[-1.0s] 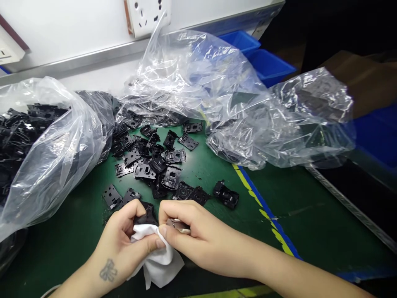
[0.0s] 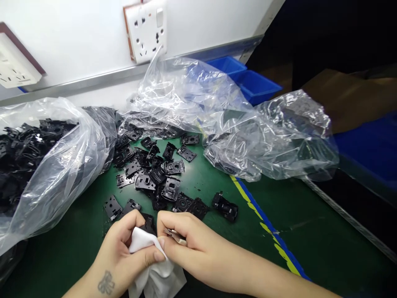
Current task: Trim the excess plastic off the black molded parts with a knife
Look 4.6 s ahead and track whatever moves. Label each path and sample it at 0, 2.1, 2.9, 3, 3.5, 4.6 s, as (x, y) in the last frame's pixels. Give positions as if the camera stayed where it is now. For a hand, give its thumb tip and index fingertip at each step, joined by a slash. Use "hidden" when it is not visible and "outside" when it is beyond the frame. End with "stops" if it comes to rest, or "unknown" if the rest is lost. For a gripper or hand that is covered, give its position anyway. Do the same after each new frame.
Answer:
white cloth: (154, 267) (70, 268) (114, 247) (115, 246) (141, 239) (140, 241)
trimming knife: (176, 237) (172, 223) (191, 246) (190, 247) (178, 237) (175, 239)
left hand: (164, 246)/(141, 239) (51, 198)/(71, 211) (145, 244)/(135, 198) (134, 234)/(134, 198) (146, 237)/(146, 214) (150, 242)/(155, 216)
right hand: (160, 238)/(173, 245) (136, 218)/(145, 225) (154, 225)/(169, 229) (153, 230)/(167, 233) (148, 242)/(170, 246) (152, 244)/(166, 253)

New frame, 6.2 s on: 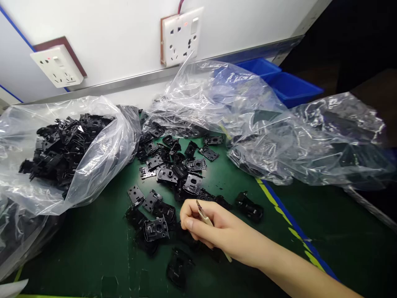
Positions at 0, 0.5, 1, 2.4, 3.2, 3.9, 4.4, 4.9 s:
white cloth: hidden hidden (136, 203) (138, 210) (141, 210) (134, 214) (62, 224) (105, 213)
trimming knife: (210, 226) (212, 223) (212, 221) (223, 219) (222, 219) (212, 230) (200, 206) (207, 198)
black molded plastic part: (135, 218) (135, 215) (180, 225) (171, 213) (172, 210) (182, 240) (3, 177) hidden
right hand: (178, 219)/(186, 227) (180, 223)/(185, 223) (183, 233)/(185, 232) (169, 234)/(196, 221) (170, 229)/(194, 218) (187, 252)/(200, 246) (188, 204)/(190, 207) (197, 195)/(195, 185)

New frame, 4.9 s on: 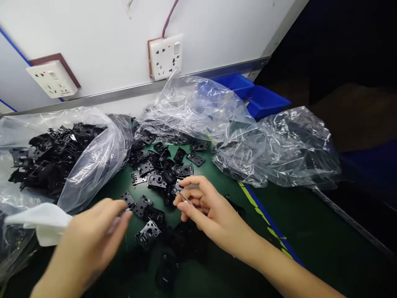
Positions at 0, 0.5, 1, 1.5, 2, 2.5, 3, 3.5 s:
white cloth: (93, 220) (117, 214) (132, 223) (141, 224) (144, 249) (154, 232) (154, 252) (155, 244)
trimming knife: (188, 201) (195, 209) (191, 217) (186, 216) (199, 211) (193, 230) (190, 232) (187, 234)
black molded plastic part: (128, 201) (130, 207) (160, 222) (160, 224) (172, 221) (167, 237) (167, 239) (165, 236)
right hand: (179, 199)/(178, 189) (176, 208)/(176, 201) (167, 220)/(183, 229) (167, 217)/(179, 228) (178, 215)/(189, 224) (174, 237)/(193, 244) (174, 239)/(184, 248) (172, 235)/(178, 246)

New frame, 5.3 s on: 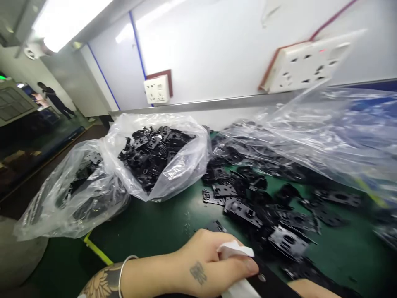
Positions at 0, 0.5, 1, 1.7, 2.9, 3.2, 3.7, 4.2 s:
white cloth: (237, 269) (49, 174) (179, 212) (179, 212) hidden outside outside (253, 269)
black molded plastic part: (267, 281) (56, 175) hidden hidden hidden hidden hidden hidden
black molded plastic part: (214, 233) (214, 233) (214, 233) (215, 230) (296, 293) outside outside outside
left hand: (259, 268)/(236, 270) (37, 170)/(34, 160) (172, 211)/(174, 195) (221, 231)/(218, 228) unknown

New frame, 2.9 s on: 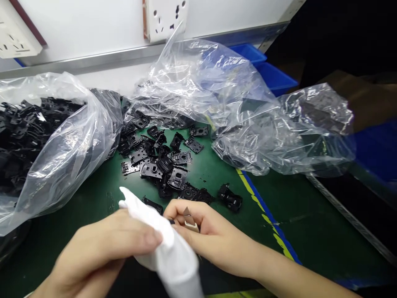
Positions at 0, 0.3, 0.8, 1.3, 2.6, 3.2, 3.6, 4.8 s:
white cloth: hidden (158, 243) (157, 248) (142, 228) (107, 188) (152, 248) (137, 236) hidden
trimming knife: (190, 223) (189, 235) (187, 240) (191, 225) (206, 221) (210, 256) (195, 218) hidden
black molded plastic part: (171, 222) (170, 228) (168, 238) (164, 239) (168, 232) (172, 233) (156, 210) hidden
right hand: (161, 229)/(171, 234) (158, 247)/(175, 249) (158, 252)/(176, 256) (166, 231)/(181, 237) (175, 218)/(185, 227) (172, 215)/(180, 232) (165, 221)/(177, 229) unknown

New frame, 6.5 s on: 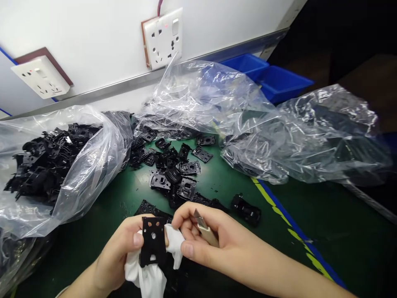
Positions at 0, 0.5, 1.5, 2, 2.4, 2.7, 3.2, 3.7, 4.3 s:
white cloth: (149, 269) (162, 280) (166, 251) (165, 247) (164, 241) (161, 242) (161, 243) (158, 257) (161, 252)
trimming knife: (207, 230) (208, 230) (210, 242) (200, 241) (200, 236) (195, 244) (198, 241) (212, 246) (199, 243)
black molded plastic part: (153, 242) (174, 254) (179, 249) (178, 253) (177, 247) (172, 255) (172, 256) (175, 253) (177, 255)
left hand: (150, 234)/(164, 243) (169, 243)/(186, 261) (162, 241)/(174, 215) (170, 235)/(174, 231) (173, 232)/(178, 223) (170, 229)/(174, 230) (169, 231)/(173, 233) (160, 236)/(170, 221) (173, 248)/(176, 228)
right hand: (173, 240)/(175, 230) (174, 243)/(182, 235) (178, 239)/(185, 236) (175, 240)/(184, 239) (174, 237)/(188, 235) (171, 244)/(182, 239) (168, 249)/(182, 237) (178, 237)/(184, 228) (174, 250)/(182, 239)

